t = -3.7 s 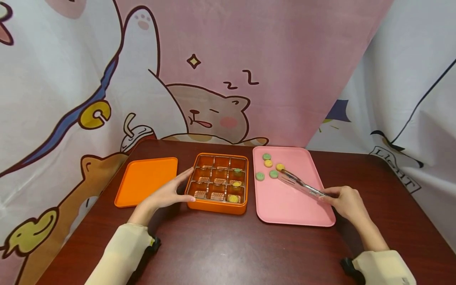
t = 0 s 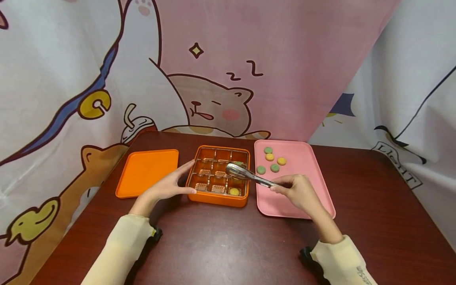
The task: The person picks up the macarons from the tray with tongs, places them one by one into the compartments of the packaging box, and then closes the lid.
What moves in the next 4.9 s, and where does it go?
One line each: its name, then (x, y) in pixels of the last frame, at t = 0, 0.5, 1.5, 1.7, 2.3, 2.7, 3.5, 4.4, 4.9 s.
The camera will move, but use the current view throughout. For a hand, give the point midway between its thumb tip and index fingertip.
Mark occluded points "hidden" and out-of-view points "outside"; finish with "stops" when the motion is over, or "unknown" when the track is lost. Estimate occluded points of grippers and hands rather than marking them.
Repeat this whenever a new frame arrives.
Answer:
metal tongs: (253, 177) (243, 181) (244, 180) (245, 179) (253, 171) (259, 169) (268, 166) (278, 170) (279, 173)
right hand: (276, 186) (266, 189) (264, 190) (265, 189) (275, 182) (281, 180) (288, 177) (297, 180) (300, 184)

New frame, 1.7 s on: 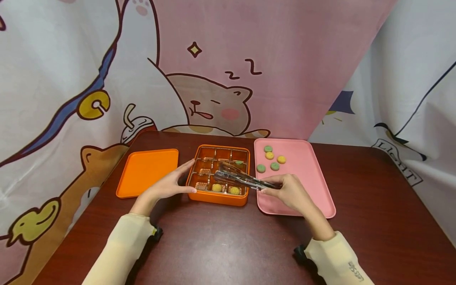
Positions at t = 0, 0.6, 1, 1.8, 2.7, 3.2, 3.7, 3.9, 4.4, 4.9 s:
metal tongs: (244, 178) (253, 170) (258, 168) (268, 165) (278, 169) (279, 172) (280, 173) (280, 174) (282, 175) (283, 176)
right hand: (265, 188) (275, 180) (281, 179) (288, 175) (297, 178) (300, 182) (300, 184) (301, 186) stops

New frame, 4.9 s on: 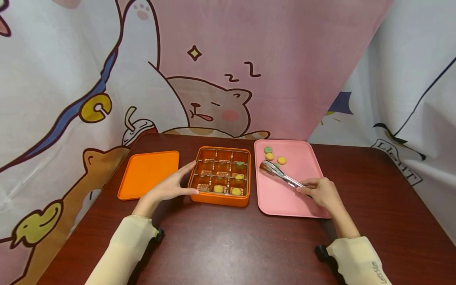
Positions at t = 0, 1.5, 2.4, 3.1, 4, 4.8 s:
metal tongs: (284, 177) (277, 163) (257, 169) (248, 171) (245, 173) (251, 169)
right hand: (303, 188) (299, 176) (278, 179) (268, 181) (265, 182) (272, 179)

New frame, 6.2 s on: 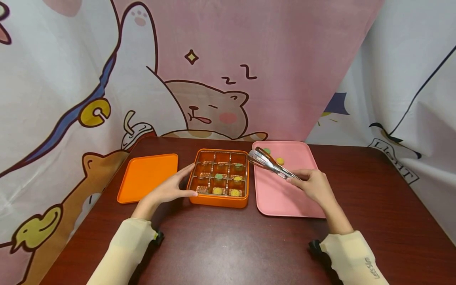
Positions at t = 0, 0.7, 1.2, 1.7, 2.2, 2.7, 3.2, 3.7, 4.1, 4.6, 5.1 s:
metal tongs: (276, 167) (287, 169) (290, 171) (291, 172) (292, 174) (293, 175) (293, 175) (293, 174) (293, 173) (289, 169) (283, 166)
right hand: (294, 176) (306, 179) (309, 182) (310, 183) (313, 186) (314, 188) (315, 187) (314, 186) (313, 184) (309, 181) (303, 177)

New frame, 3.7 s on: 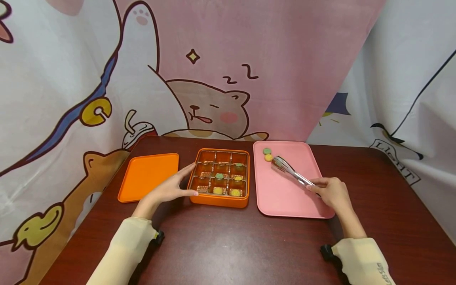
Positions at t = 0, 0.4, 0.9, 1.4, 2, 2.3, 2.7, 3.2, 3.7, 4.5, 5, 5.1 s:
metal tongs: (294, 174) (293, 173) (290, 169) (284, 166) (274, 164) (269, 163) (263, 162) (256, 160) (251, 160) (246, 161) (250, 158) (251, 159)
right hand: (315, 186) (314, 184) (310, 181) (304, 177) (294, 174) (289, 173) (284, 171) (277, 170) (270, 169) (264, 169) (268, 167) (269, 167)

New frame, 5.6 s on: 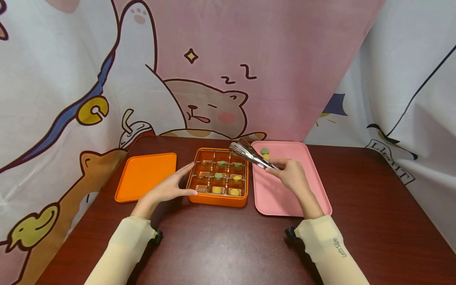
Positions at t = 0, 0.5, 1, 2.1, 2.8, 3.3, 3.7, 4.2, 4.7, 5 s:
metal tongs: (255, 157) (265, 157) (274, 159) (288, 163) (293, 167) (296, 169) stops
right hand: (273, 165) (281, 166) (289, 168) (304, 173) (312, 177) (315, 180) (316, 181) stops

